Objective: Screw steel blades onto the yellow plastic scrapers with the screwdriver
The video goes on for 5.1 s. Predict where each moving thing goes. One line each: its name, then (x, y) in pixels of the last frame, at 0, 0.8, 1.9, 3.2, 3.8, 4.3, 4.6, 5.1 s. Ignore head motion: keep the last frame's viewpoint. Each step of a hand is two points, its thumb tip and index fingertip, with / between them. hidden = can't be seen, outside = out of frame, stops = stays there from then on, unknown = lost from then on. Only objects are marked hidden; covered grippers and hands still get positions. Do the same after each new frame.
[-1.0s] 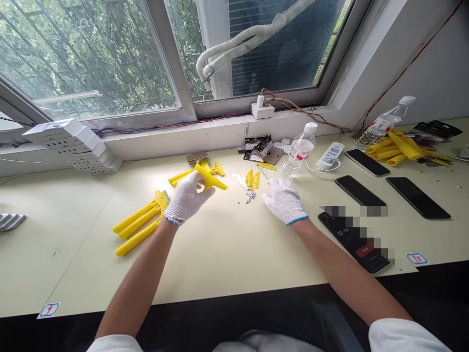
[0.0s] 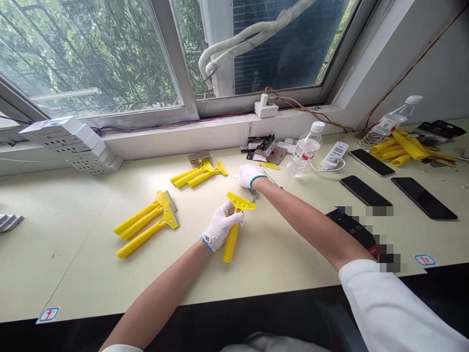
yellow scraper handle: (234, 229) (232, 236) (228, 247) stops
steel scraper blade: (242, 180) (250, 203) (247, 219) (247, 217) (248, 217) (248, 215) (247, 215) (244, 214)
yellow plastic clamp plate: hidden hidden hidden (273, 159) (260, 210) (248, 219) stops
left hand: (247, 216)/(243, 209) (249, 219)/(249, 214) (250, 222)/(247, 228) (246, 231)/(247, 227) (246, 232)/(247, 230) (247, 234)/(246, 233) (250, 227)/(248, 226) (250, 227)/(248, 228)
right hand: (237, 184)/(243, 180) (252, 207)/(250, 206) (249, 222)/(251, 221) (277, 172)/(276, 172) (253, 202)/(259, 204) (242, 210)/(249, 217) (239, 214)/(245, 218) (245, 218)/(247, 218)

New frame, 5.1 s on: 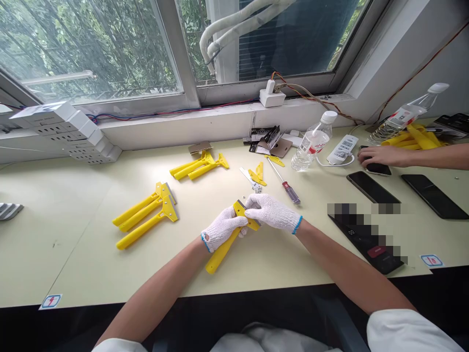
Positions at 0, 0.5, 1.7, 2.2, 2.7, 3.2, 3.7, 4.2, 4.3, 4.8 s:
yellow scraper handle: (227, 242) (227, 242) (229, 238) (228, 240) (228, 240) (227, 245) (227, 247) (225, 245) (224, 240) (230, 222)
steel scraper blade: (245, 208) (244, 207) (245, 208) (248, 210) (248, 210) hidden hidden hidden hidden (259, 217)
left hand: (250, 221)/(249, 223) (250, 219)/(251, 221) (243, 214)/(245, 215) (247, 218)/(248, 219) (247, 218)/(249, 219) (249, 225)/(249, 223) (248, 228)/(250, 227) (249, 233)/(253, 233) (246, 232)/(250, 225) (241, 226)/(246, 210)

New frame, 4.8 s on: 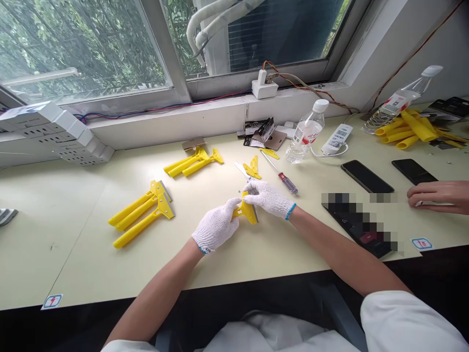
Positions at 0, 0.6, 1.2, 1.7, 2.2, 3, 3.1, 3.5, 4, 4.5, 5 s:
yellow scraper handle: (226, 217) (223, 220) (218, 221) (222, 223) (225, 226) (228, 229) (228, 232) (228, 232) (228, 232) (225, 226) (204, 208)
red-handled screwdriver: (281, 175) (281, 175) (281, 175) (281, 175) (281, 175) (281, 175) (281, 175) (281, 175) (281, 175) (278, 175) (261, 172)
steel scraper blade: (255, 210) (251, 211) (229, 204) (219, 187) (224, 189) (229, 194) (230, 194) (230, 195) (235, 196) (227, 190) (194, 178)
yellow plastic clamp plate: (248, 209) (245, 212) (226, 207) (220, 194) (225, 195) (229, 199) (230, 200) (231, 200) (234, 201) (227, 196) (196, 184)
small silver screw: hidden hidden hidden hidden (251, 185) (237, 200) (239, 199) (239, 200) (241, 202) (235, 195) (204, 179)
left hand: (237, 220)/(241, 204) (236, 216)/(238, 204) (227, 210)/(230, 197) (230, 203)/(230, 204) (234, 204)/(236, 208) (241, 209)/(239, 219) (241, 210)/(239, 220) (241, 210)/(237, 224) (244, 212)/(237, 227) (235, 205)/(236, 208) (208, 191)/(210, 192)
right hand: (245, 199)/(244, 195) (242, 196)/(244, 198) (258, 173)/(255, 181) (257, 185)/(253, 185) (253, 185)/(249, 186) (243, 199)/(239, 201) (243, 200)/(239, 201) (245, 200)/(241, 202) (246, 202)/(245, 195) (279, 186)/(286, 182) (284, 179)/(274, 174)

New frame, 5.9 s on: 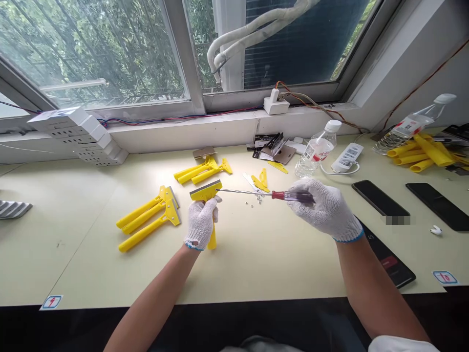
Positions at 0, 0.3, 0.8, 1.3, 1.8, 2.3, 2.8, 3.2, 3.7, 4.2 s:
yellow scraper handle: (210, 217) (213, 224) (212, 225) (222, 230) stops
red-handled screwdriver: (276, 195) (276, 193) (270, 196) (261, 194) (288, 196) (285, 196) (287, 196) (284, 199) (275, 195) (270, 193)
steel scraper blade: (205, 186) (215, 190) (214, 192) (228, 196) stops
yellow plastic clamp plate: (207, 192) (215, 196) (214, 197) (228, 202) (226, 201) stops
small silver screw: (215, 190) (222, 195) (221, 196) (235, 202) stops
left hand: (217, 199)/(220, 201) (223, 204)/(226, 204) (225, 205)/(226, 206) (235, 211)/(236, 214) (237, 211)/(234, 214) (237, 211)/(234, 214) (237, 211)/(234, 213) (237, 211)/(234, 213) (237, 211)/(231, 218) (236, 210)/(232, 214)
right hand: (290, 199)/(287, 194) (292, 196)/(287, 195) (284, 199)/(284, 199) (273, 195)/(268, 192) (304, 187)/(304, 191) (301, 187)/(301, 191) (302, 188)/(303, 191) (298, 192)/(299, 197) (288, 193)/(287, 194) (270, 190)/(278, 185)

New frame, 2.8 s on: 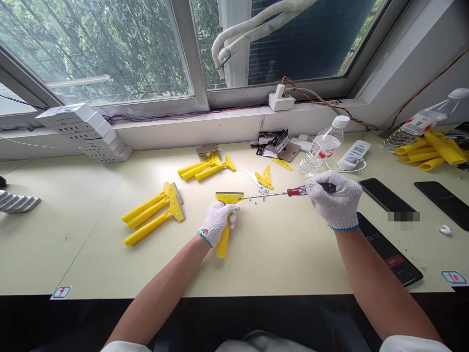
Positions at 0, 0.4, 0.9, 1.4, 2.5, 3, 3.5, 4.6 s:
red-handled screwdriver: (291, 193) (289, 195) (280, 191) (274, 189) (276, 189) (277, 190) stops
right hand: (307, 184)/(307, 188) (302, 188)/(304, 194) (293, 189)/(292, 190) (274, 186)/(283, 181) (278, 187)/(282, 183) (281, 187)/(286, 187) (288, 185)/(288, 184) (289, 194)/(287, 198)

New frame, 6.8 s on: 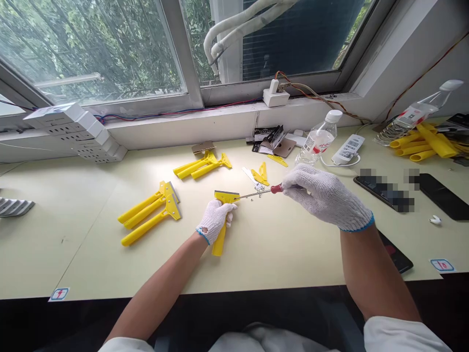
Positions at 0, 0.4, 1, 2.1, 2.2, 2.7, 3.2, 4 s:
yellow scraper handle: (221, 226) (221, 226) (221, 225) (224, 218) (225, 220) (225, 225) (227, 231) (229, 233)
red-handled screwdriver: (275, 189) (275, 187) (275, 188) (301, 176) (292, 188) (289, 185) stops
steel scraper blade: (227, 192) (227, 191) (226, 191) (226, 186) (227, 187) (229, 191) (235, 196) (237, 196)
small silver screw: hidden hidden hidden hidden hidden hidden (250, 198) (241, 205)
left hand: (236, 206)/(232, 214) (236, 206)/(230, 217) (236, 206)/(231, 214) (220, 191)/(233, 194) (221, 190)/(233, 194) (235, 204)/(234, 203) (237, 211)/(239, 211) (239, 216)/(236, 220)
right hand: (286, 188)/(281, 191) (286, 185)/(285, 187) (284, 183)/(283, 179) (298, 153)/(293, 161) (283, 178)/(287, 181) (277, 182)/(279, 179) (242, 203)/(244, 193) (248, 209)/(244, 213)

